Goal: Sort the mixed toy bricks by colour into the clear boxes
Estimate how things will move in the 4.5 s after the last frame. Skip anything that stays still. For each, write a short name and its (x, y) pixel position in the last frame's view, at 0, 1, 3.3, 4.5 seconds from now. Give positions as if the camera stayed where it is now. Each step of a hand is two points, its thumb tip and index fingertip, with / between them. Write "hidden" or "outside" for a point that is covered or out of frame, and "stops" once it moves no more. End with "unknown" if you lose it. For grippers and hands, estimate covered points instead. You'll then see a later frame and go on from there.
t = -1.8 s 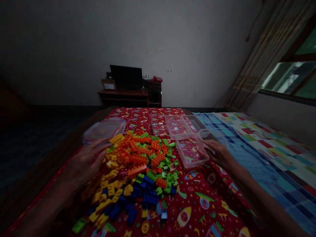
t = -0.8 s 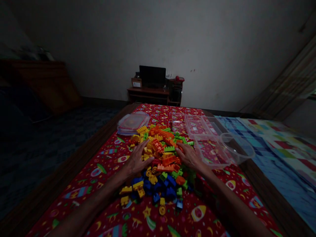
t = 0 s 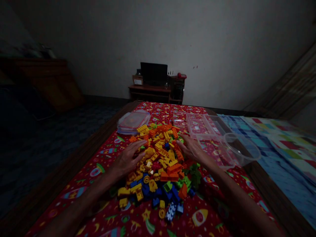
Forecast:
pile of mixed toy bricks: (159, 165) (157, 167) (160, 172) (154, 171)
left hand: (145, 153)/(147, 142) (166, 197)/(171, 181) (152, 139)/(155, 126) (124, 137)/(128, 135)
right hand: (176, 143)/(176, 137) (176, 155)/(173, 144) (162, 119)/(163, 128) (141, 135)/(147, 139)

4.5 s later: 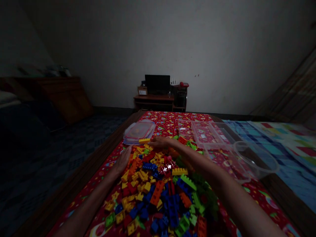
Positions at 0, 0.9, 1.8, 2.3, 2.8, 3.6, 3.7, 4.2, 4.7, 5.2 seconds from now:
pile of mixed toy bricks: (160, 184) (165, 185) (165, 189) (169, 191) (167, 183) (164, 175) (165, 175) (162, 174) (165, 174) (168, 179)
left hand: (130, 148)/(134, 146) (151, 153)/(149, 147) (138, 218)/(137, 180) (162, 169)/(159, 147) outside (168, 178)/(174, 174) (159, 179)/(166, 172) outside/(129, 200) (164, 176)/(159, 155) (178, 155)/(176, 137)
right hand: (147, 146)/(153, 149) (168, 146)/(170, 151) (199, 209)/(187, 176) (175, 168)/(169, 149) outside/(217, 220) (187, 173)/(181, 166) (194, 173)/(188, 165) (181, 194)/(179, 172) (172, 180)/(172, 159) (200, 156)/(195, 152)

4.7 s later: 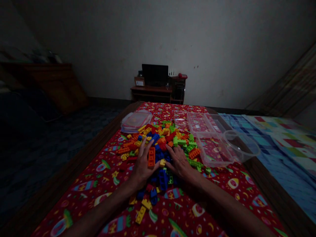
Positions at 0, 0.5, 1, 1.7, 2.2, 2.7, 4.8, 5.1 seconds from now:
pile of mixed toy bricks: (159, 157) (161, 160) (159, 159) (164, 159) (164, 163) (163, 163) (167, 167) (167, 167)
left hand: (158, 158)/(153, 140) (171, 140)/(170, 124) (134, 144)/(134, 139) (172, 150)/(174, 136) (127, 137)/(129, 135) (146, 132)/(148, 132) (140, 139)/(143, 136) (151, 136)/(153, 134)
right hand: (166, 162)/(166, 144) (191, 141)/(187, 138) (169, 144)/(167, 137) (177, 130)/(174, 130) unknown

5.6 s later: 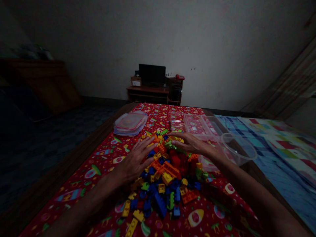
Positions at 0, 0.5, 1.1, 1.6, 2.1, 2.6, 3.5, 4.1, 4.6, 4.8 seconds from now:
pile of mixed toy bricks: (163, 170) (164, 167) (165, 159) (164, 160) (164, 164) (163, 164) (158, 166) (162, 172) stops
yellow toy brick: hidden hidden hidden hidden hidden hidden hidden (170, 141) (178, 139) (179, 140)
left hand: (153, 159)/(159, 145) (159, 190)/(174, 181) (144, 217)/(161, 208) (153, 190)/(163, 185) (148, 183)/(159, 172) (142, 158)/(140, 145) unknown
right hand: (172, 143)/(166, 136) (181, 165)/(174, 151) (169, 215)/(159, 203) (169, 195)/(160, 189) (177, 184)/(165, 175) (171, 177)/(169, 161) (166, 145)/(167, 136) (177, 149)/(175, 148) (183, 145)/(183, 147) (182, 142)/(184, 144)

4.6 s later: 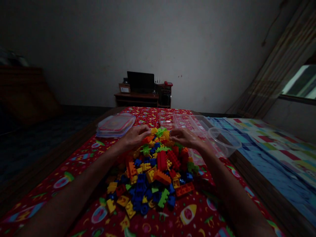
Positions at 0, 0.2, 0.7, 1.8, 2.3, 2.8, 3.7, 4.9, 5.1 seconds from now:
yellow toy brick: (166, 134) (166, 133) (164, 137) (180, 122) (183, 125) (185, 128) stops
orange toy brick: hidden hidden hidden (150, 137) (150, 136) (152, 136) (169, 121) (167, 124) (167, 124)
left hand: (153, 133)/(150, 136) (153, 131)/(153, 130) (159, 143)/(161, 138) (147, 134)/(148, 135) (150, 140)/(149, 134) (148, 139)/(150, 140) (144, 135)/(148, 135) stops
right hand: (170, 139)/(172, 141) (169, 134)/(172, 138) (160, 141)/(163, 139) (181, 123)/(181, 125) (167, 125)/(164, 127) (163, 138)/(159, 138) (168, 117)/(168, 114) (158, 113)/(163, 118) (158, 114)/(161, 116)

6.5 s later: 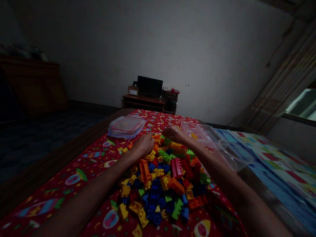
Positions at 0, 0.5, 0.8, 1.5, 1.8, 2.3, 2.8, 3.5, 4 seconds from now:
green toy brick: (167, 141) (165, 138) (169, 138) (171, 139) (179, 136) hidden hidden hidden hidden
long green toy brick: hidden hidden hidden (166, 143) (166, 142) (169, 137) (171, 136) (217, 134) hidden
left hand: (152, 139)/(154, 134) (152, 138)/(157, 136) (158, 142)/(161, 141) (160, 146)/(165, 141) (160, 144)/(164, 139) (166, 137)/(164, 133) (167, 132)/(166, 131) (163, 154)/(168, 153) (170, 147)/(166, 146)
right hand: (165, 139)/(162, 140) (170, 144)/(166, 143) (177, 140)/(167, 133) (175, 141)/(174, 145) (184, 137)/(180, 135) (214, 131)/(212, 127) (178, 141)/(176, 141) (218, 135)/(217, 133) (197, 128)/(192, 126)

